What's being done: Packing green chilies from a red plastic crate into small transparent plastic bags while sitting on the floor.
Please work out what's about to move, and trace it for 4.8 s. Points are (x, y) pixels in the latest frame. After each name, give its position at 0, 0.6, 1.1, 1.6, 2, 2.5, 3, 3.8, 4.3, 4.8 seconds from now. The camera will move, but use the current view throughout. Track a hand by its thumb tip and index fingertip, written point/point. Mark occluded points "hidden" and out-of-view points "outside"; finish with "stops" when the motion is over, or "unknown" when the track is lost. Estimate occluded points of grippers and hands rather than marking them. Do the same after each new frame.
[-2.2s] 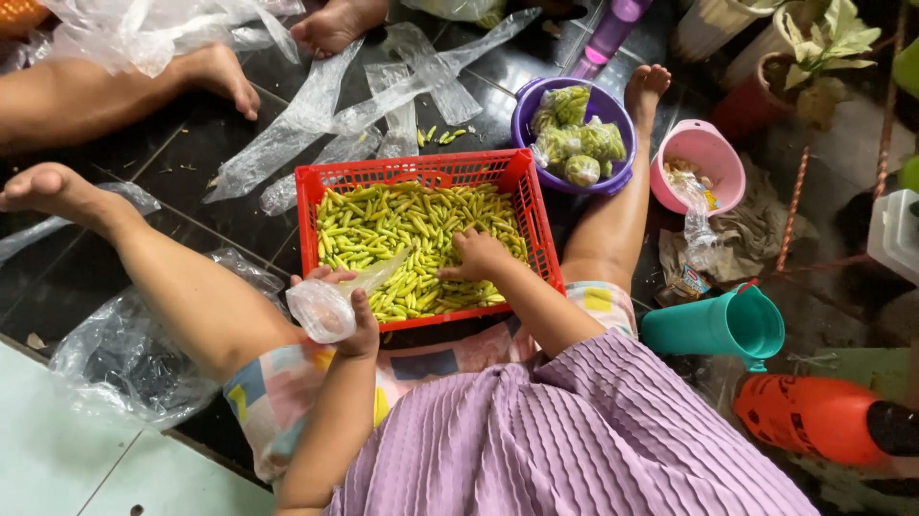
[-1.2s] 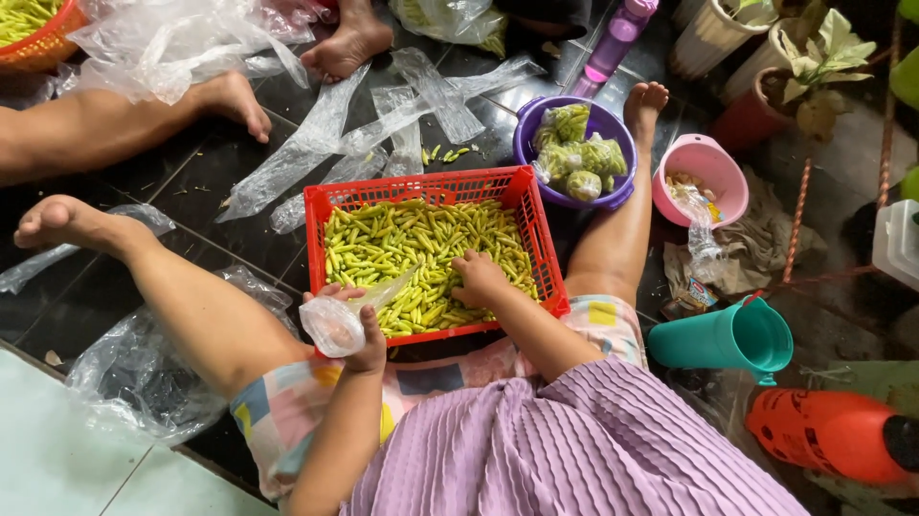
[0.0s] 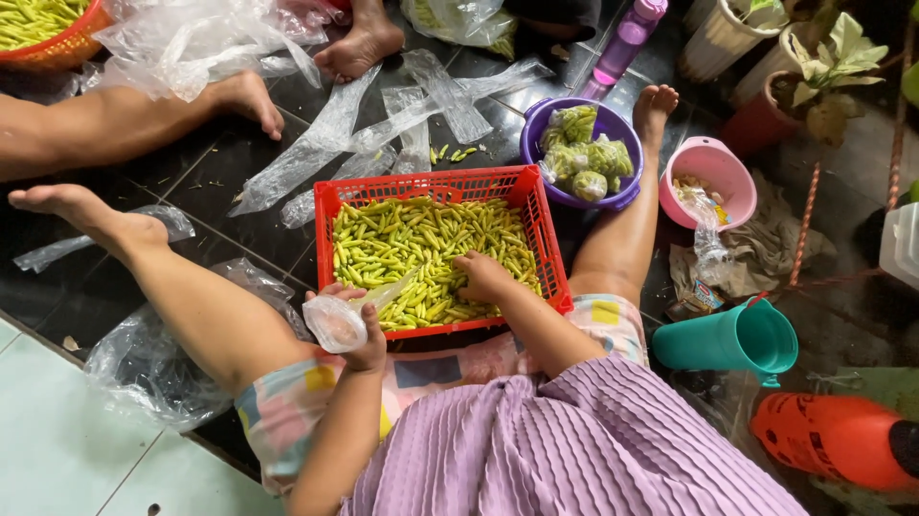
small transparent plastic bag: (346, 317) (347, 315) (350, 311) (350, 312) (365, 302) (398, 246) (442, 226) (447, 240) stops
handful of green chilies: hidden hidden hidden (468, 257) (474, 248) (494, 226) (493, 172) (474, 198) (465, 198) (440, 239)
left hand: (371, 303)/(306, 289) (372, 300)/(308, 286) (373, 298)/(310, 284) (390, 302)/(311, 282) (400, 315)/(331, 270) (442, 254)/(378, 217) (471, 237)/(426, 201) (471, 235)/(432, 211) (467, 243)/(428, 214) (465, 242)/(429, 214)
right hand: (459, 293)/(455, 265) (457, 286)/(452, 260) (458, 282)/(454, 257) (452, 260)/(454, 242) (478, 224)/(467, 226) (507, 201)/(487, 199) (518, 147)/(496, 138) (486, 160)/(477, 157) (472, 172)/(462, 170) (482, 176)/(454, 174)

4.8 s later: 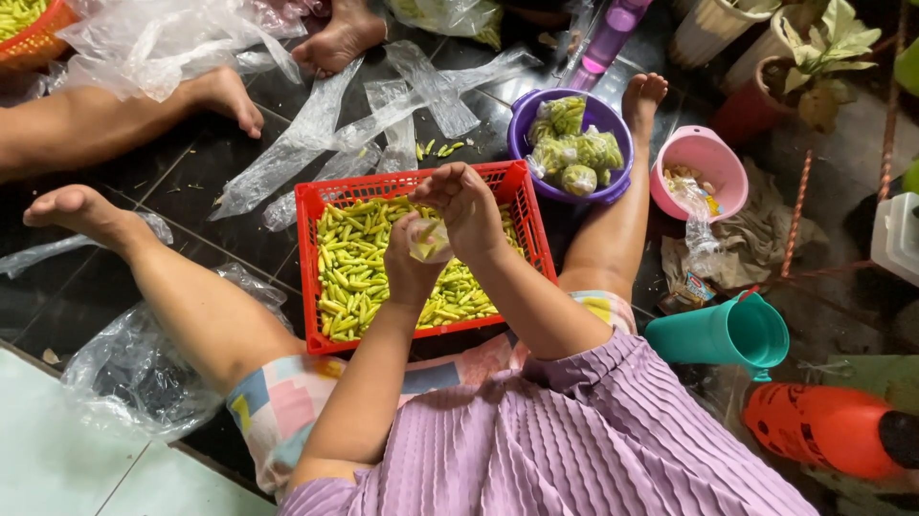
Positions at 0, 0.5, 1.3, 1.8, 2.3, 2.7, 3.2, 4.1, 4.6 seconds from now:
small transparent plastic bag: (429, 241) (351, 268) (346, 291) (358, 290) (361, 287) (352, 279) (348, 286) (342, 281) (348, 275)
handful of green chilies: (428, 238) (382, 280) hidden hidden hidden hidden hidden hidden hidden
left hand: (454, 241)/(416, 213) (356, 241)/(311, 242) (377, 291)/(298, 265) (377, 279)/(347, 273) (371, 302)/(361, 280) (343, 285)/(345, 265) (340, 301)/(342, 270) (328, 288)/(335, 258) (334, 286)/(337, 252)
right hand: (468, 174)/(439, 173) (439, 189)/(433, 183) (376, 263)/(351, 236) (393, 269)/(374, 245) (391, 273)/(377, 246) (396, 277)/(388, 250) (411, 306)/(392, 261) (418, 297)/(406, 273) (416, 291)/(411, 270)

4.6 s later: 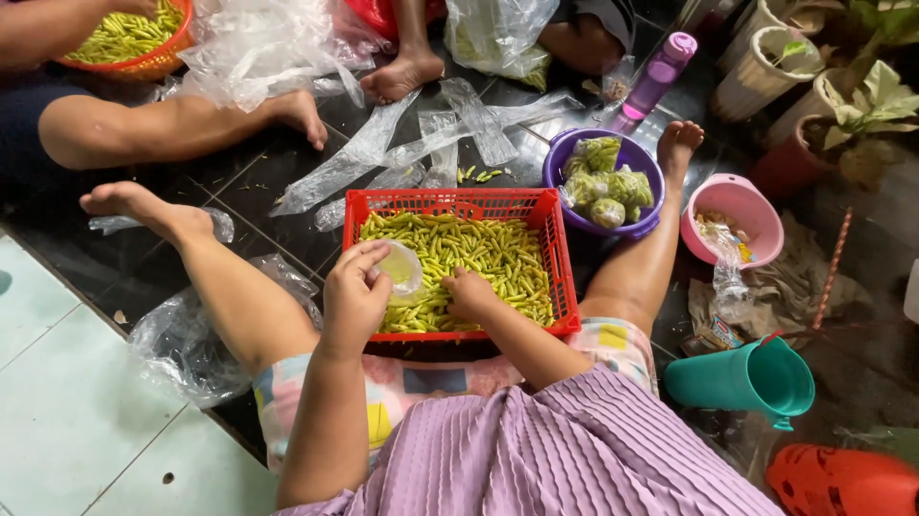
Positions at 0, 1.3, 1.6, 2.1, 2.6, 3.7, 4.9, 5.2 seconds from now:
small transparent plastic bag: (398, 272) (452, 234) (470, 244) (475, 237) (473, 241) (463, 250) stops
handful of green chilies: hidden (530, 219) (516, 199) (506, 194) (490, 191) hidden hidden hidden
left hand: (385, 280)/(392, 250) (442, 239)/(447, 213) (465, 245)/(466, 220) (467, 239)/(471, 218) (464, 238)/(471, 222) (448, 247)/(453, 242) (449, 252)/(453, 237) (449, 253)/(456, 235)
right hand: (452, 308)/(450, 287) (552, 197)/(534, 197) (542, 173)/(521, 170) (518, 168)/(509, 167) (528, 178)/(490, 185) (475, 320)/(486, 276) (478, 311)/(485, 291) (482, 307)/(487, 289)

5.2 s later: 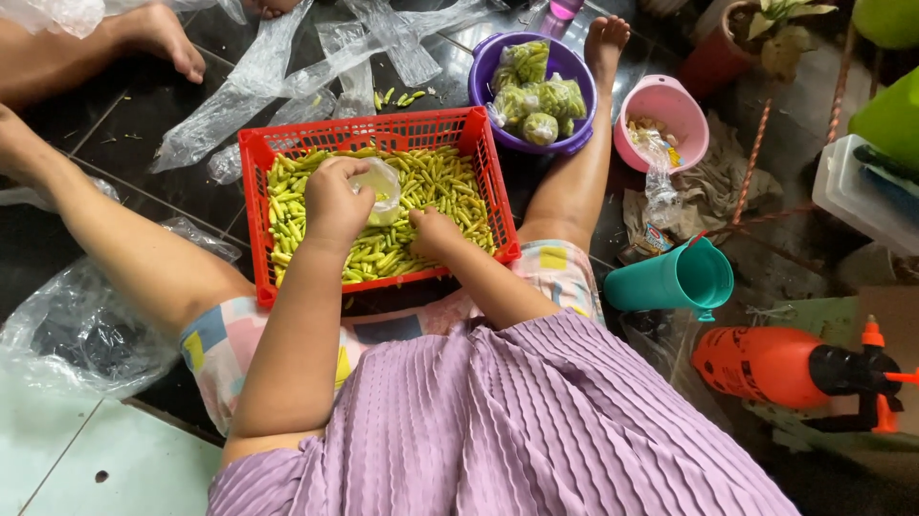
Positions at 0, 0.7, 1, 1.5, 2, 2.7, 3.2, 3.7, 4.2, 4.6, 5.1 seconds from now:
handful of green chilies: hidden (449, 160) (424, 129) (412, 130) (409, 136) (404, 132) hidden hidden hidden hidden hidden
left hand: (363, 192)/(369, 171) (371, 185)/(377, 162) (380, 187)/(384, 162) (374, 184)/(380, 156) (380, 185)/(386, 154) (380, 182)/(385, 153) (377, 181)/(382, 153) (370, 166)/(354, 156) (350, 146)/(340, 151) (354, 154)/(340, 161) (361, 167)/(339, 156)
right hand: (413, 245)/(416, 225) (462, 131)/(444, 128) (441, 100)/(423, 89) (424, 96)/(414, 89) (424, 95)/(412, 95) (436, 100)/(399, 104) (437, 108)/(385, 112) (383, 157)/(378, 133) (386, 139)/(382, 128) (386, 152)/(375, 133) (369, 160)/(373, 148)

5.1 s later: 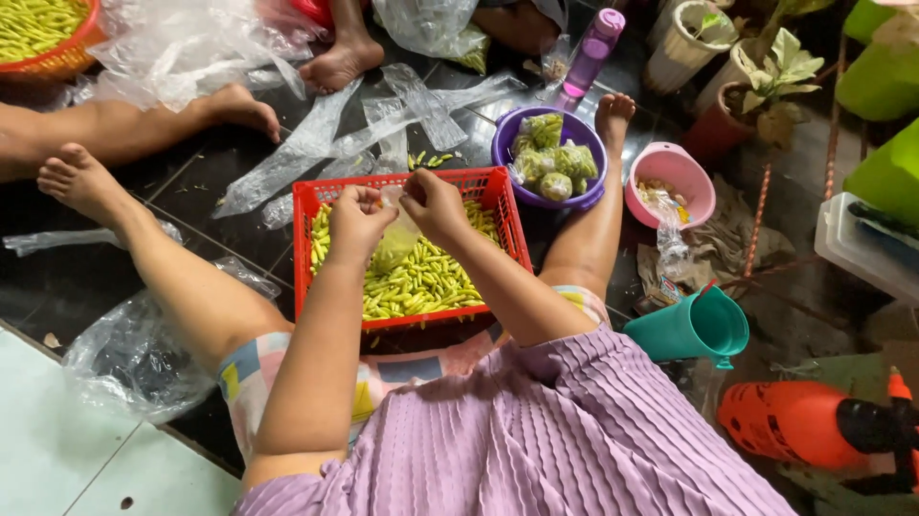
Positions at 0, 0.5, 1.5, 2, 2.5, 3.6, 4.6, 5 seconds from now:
small transparent plastic bag: (393, 234) (390, 236) (405, 234) (420, 158) (414, 216) (408, 268) (384, 206) (405, 228)
left hand: (393, 208)/(375, 198) (377, 203)/(376, 207) (390, 208)/(381, 204) (354, 179)/(349, 181) (450, 258)/(436, 214) (425, 271)/(410, 263) (385, 195)/(381, 195) (406, 226)/(408, 214)
right hand: (400, 201)/(405, 191) (388, 204)/(394, 197) (391, 256)/(396, 173) (417, 130)/(416, 121) (403, 161)/(397, 156) (456, 229)/(460, 232) (378, 243)/(375, 266) (413, 215)/(422, 234)

